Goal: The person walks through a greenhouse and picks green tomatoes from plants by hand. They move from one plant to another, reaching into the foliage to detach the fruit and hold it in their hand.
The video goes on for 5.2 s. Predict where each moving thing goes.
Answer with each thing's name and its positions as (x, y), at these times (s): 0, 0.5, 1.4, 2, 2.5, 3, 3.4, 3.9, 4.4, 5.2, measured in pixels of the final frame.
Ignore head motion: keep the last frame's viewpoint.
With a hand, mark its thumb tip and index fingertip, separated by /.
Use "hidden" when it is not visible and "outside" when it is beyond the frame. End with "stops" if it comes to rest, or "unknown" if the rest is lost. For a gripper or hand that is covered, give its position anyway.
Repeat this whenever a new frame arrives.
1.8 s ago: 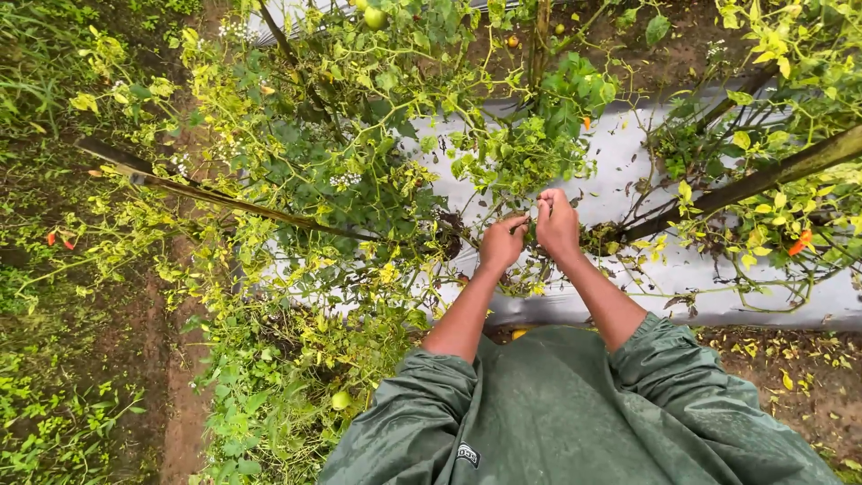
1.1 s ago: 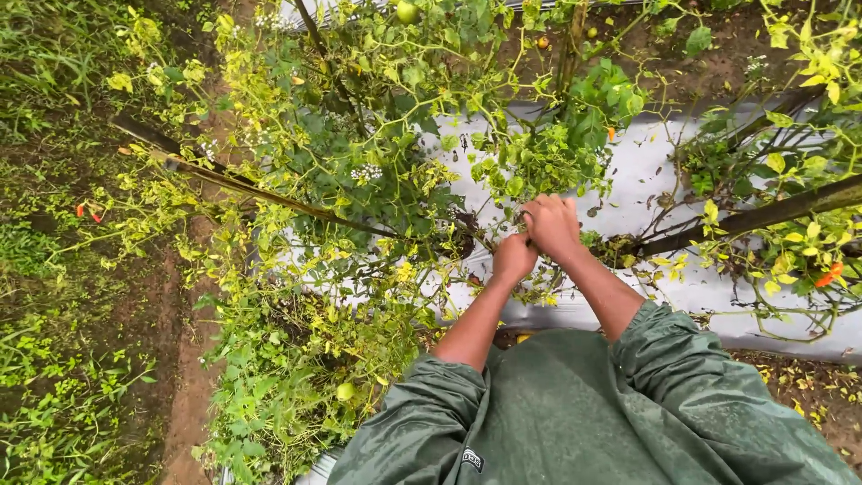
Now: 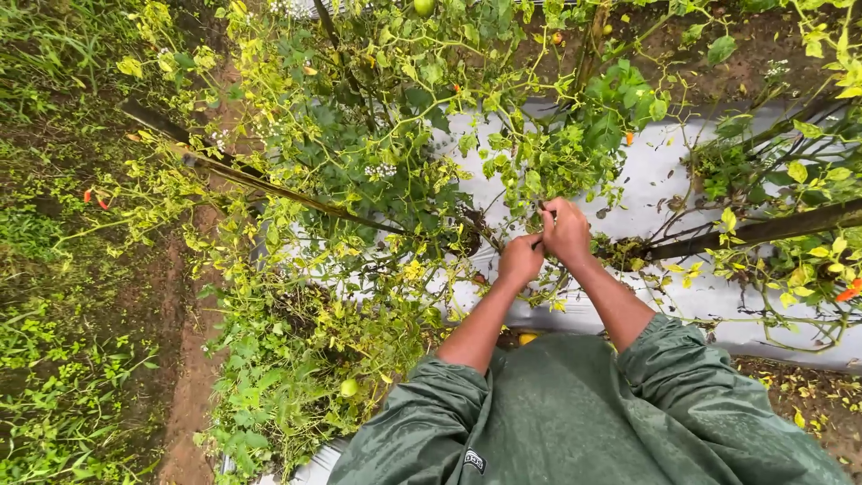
left hand: (547, 246)/(553, 238) (547, 247)/(550, 252) (537, 244)/(540, 233) (538, 245)/(541, 234) (550, 246)/(551, 235) (566, 244)/(572, 228) (613, 238)/(615, 234) (695, 348)/(685, 346) (636, 434)/(627, 431) (626, 382)/(625, 367)
right hand: (542, 215)/(547, 211) (540, 210)/(533, 199) (521, 158)/(511, 158) (569, 210)/(553, 199) (636, 266)/(629, 252) (687, 314)/(678, 300) (740, 363)/(734, 352) (741, 446)/(740, 434) outside (674, 464)/(672, 453)

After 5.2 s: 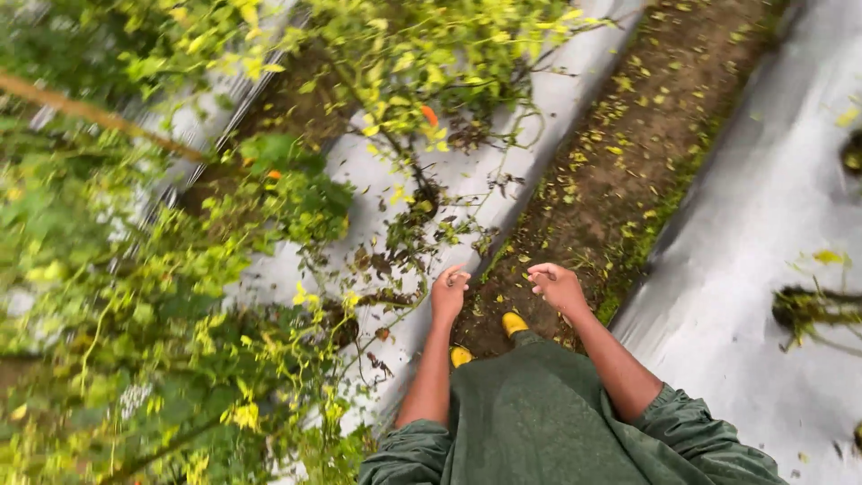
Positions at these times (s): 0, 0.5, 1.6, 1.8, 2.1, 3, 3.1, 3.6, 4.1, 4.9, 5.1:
left hand: (463, 276)/(459, 268) (444, 286)/(439, 281) (430, 263)/(428, 256) (428, 258)/(426, 252) (427, 246)/(423, 243) (443, 220)/(436, 219) (443, 219)/(438, 218) (453, 214)/(448, 213) (452, 215)/(448, 212) (463, 221)/(457, 223) (487, 178)/(469, 182)
right hand: (536, 276)/(531, 271) (510, 260)/(503, 258) (491, 239)/(488, 236) (476, 219)/(473, 211) (435, 174)/(431, 160) (426, 172)/(427, 170) (430, 174)/(430, 172) (434, 168)/(436, 168) (499, 176)/(496, 183) outside outside

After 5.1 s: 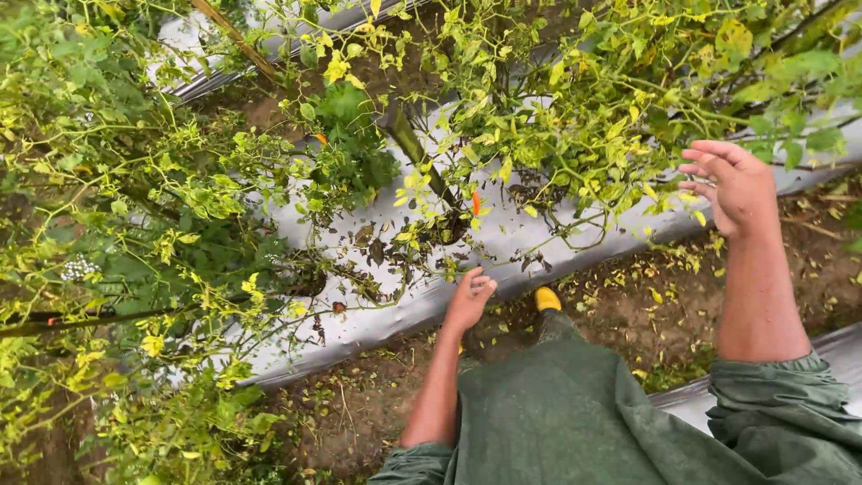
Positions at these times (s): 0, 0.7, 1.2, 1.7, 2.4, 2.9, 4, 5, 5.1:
left hand: (493, 283)/(481, 268) (595, 134)/(577, 111) (573, 170)/(564, 145) (562, 191)/(554, 166) (585, 173)/(597, 141) (602, 179)/(602, 159) (570, 196)/(566, 183) (576, 193)/(571, 183) (578, 193)/(573, 181)
right hand: (700, 157)/(693, 149) (613, 126)/(595, 117) (574, 148)/(559, 142) (585, 148)/(580, 146) (602, 172)/(601, 170) (619, 175)/(611, 173) (576, 147)/(567, 149) (558, 163)/(555, 161) (561, 162)/(559, 160)

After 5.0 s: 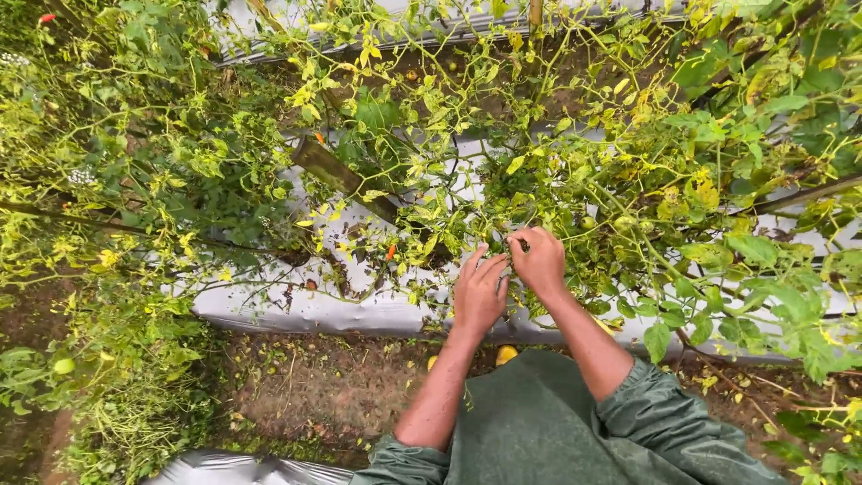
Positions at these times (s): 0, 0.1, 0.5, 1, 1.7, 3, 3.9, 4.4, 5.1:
left hand: (508, 276)/(509, 264) (510, 277)/(509, 264) (511, 277)/(509, 263) (507, 278)/(507, 265) (492, 273)/(503, 260) (498, 276)/(504, 262) (502, 279)/(504, 264) (517, 270)/(514, 245) (504, 136)/(504, 109)
right hand: (511, 240)/(510, 237) (512, 240)/(512, 238) (527, 244)/(522, 239) (583, 270)/(572, 263) (520, 266)/(515, 258) (531, 267)/(520, 257) (562, 253)/(551, 243) (575, 254)/(564, 235) (592, 267)/(579, 234)

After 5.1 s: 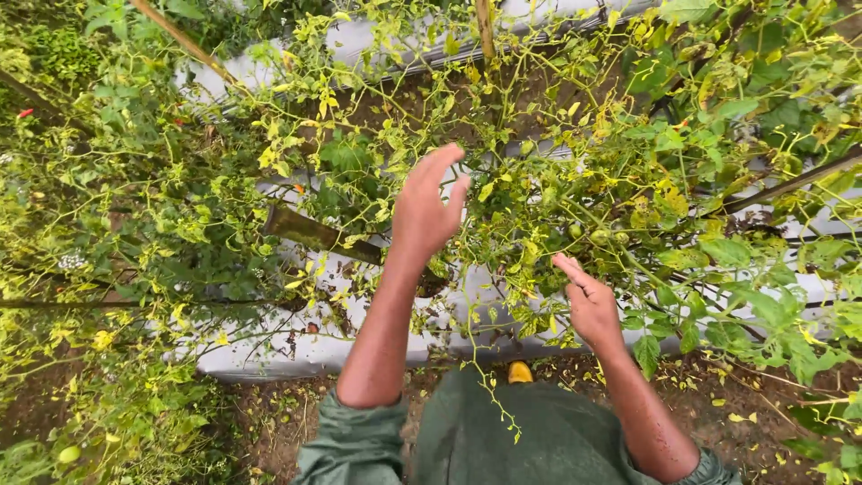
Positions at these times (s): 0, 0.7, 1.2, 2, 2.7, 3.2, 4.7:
left hand: (465, 180)/(461, 153) (452, 120)/(428, 95) (456, 164)/(459, 150) (455, 182)/(461, 178) (453, 186)/(461, 181) (460, 194)/(466, 190) (464, 218)/(464, 216)
right hand: (574, 287)/(557, 256) (589, 284)/(579, 255) (523, 218)/(513, 197) (500, 198)/(480, 192) (480, 207)/(473, 207) (499, 189)/(493, 175) (518, 208)/(511, 204)

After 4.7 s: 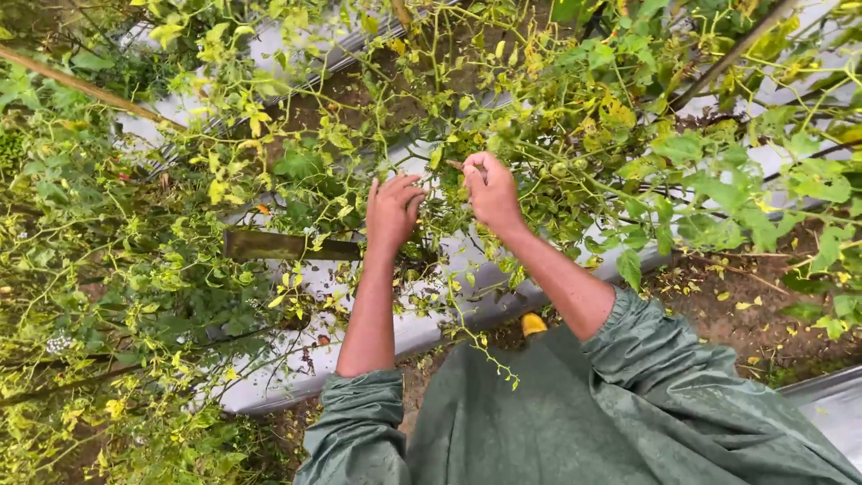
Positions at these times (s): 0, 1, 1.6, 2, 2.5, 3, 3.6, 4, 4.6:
left hand: (424, 195)/(424, 193) (554, 157)/(561, 145) (531, 143)/(535, 143) (556, 123)/(555, 120) (549, 114)/(559, 90) (557, 112)/(553, 113) (535, 111)/(538, 110) (558, 115)/(575, 111) (554, 205)/(575, 208)
right hand: (470, 169)/(462, 168) (600, 313)/(591, 314) (625, 339)/(624, 326) (627, 339)/(628, 328) (637, 341)/(634, 329) (638, 343)/(637, 335) (636, 351)/(636, 341) (648, 359)/(642, 356) (638, 389)/(631, 378)

